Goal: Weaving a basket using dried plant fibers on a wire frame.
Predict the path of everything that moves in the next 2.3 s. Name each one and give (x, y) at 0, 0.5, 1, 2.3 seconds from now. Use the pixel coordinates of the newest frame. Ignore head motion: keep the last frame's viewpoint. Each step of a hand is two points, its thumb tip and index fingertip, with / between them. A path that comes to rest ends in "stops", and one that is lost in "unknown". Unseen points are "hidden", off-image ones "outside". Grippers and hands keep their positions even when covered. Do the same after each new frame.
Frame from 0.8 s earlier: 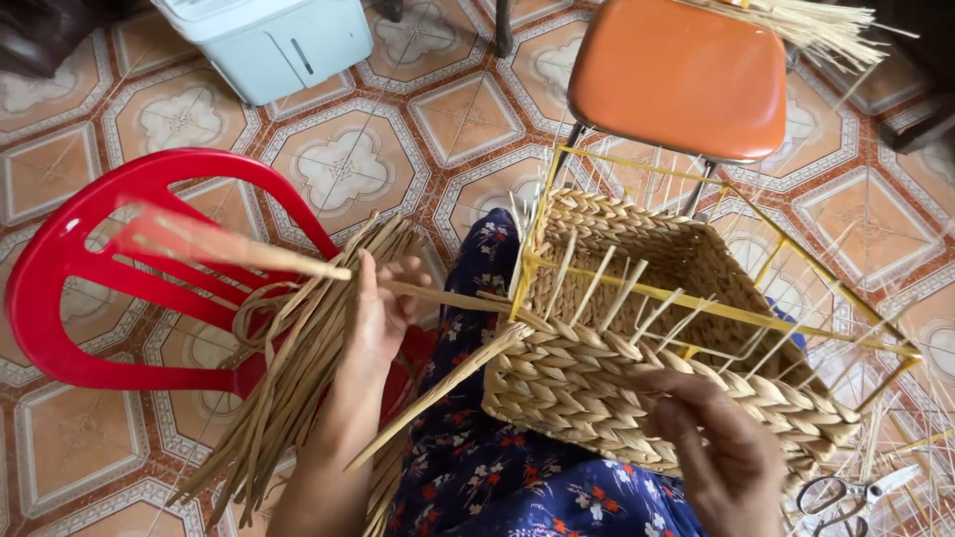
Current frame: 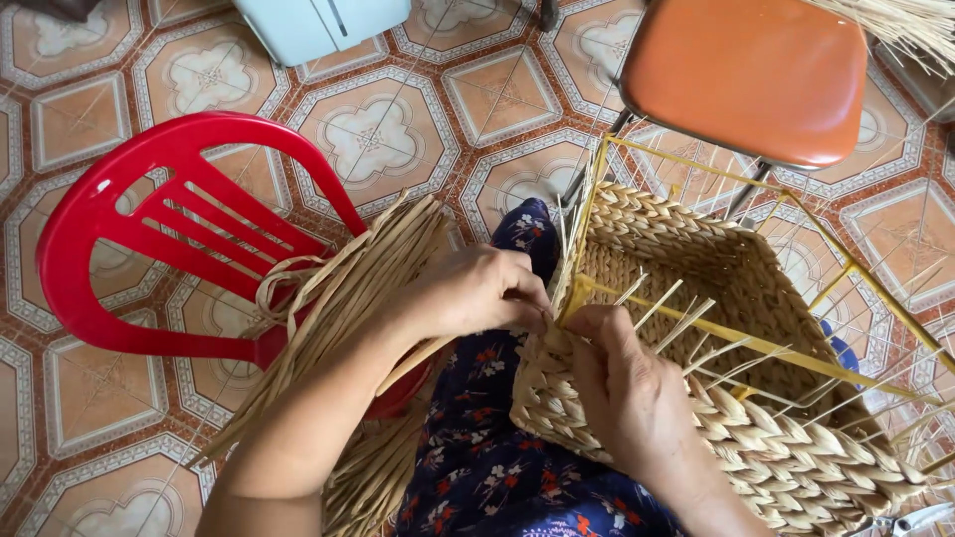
woven basket on yellow wire frame: (709, 358) (819, 356) (759, 334) (648, 310)
dried plant fiber weaving strand: (425, 351) (617, 312) outside (863, 484)
left hand: (542, 325)/(547, 308) (582, 261)/(596, 257) (508, 172)/(515, 171) (757, 348)/(766, 350)
right hand: (578, 345)/(579, 323) (761, 312)/(770, 313) outside (874, 384)/(878, 372)

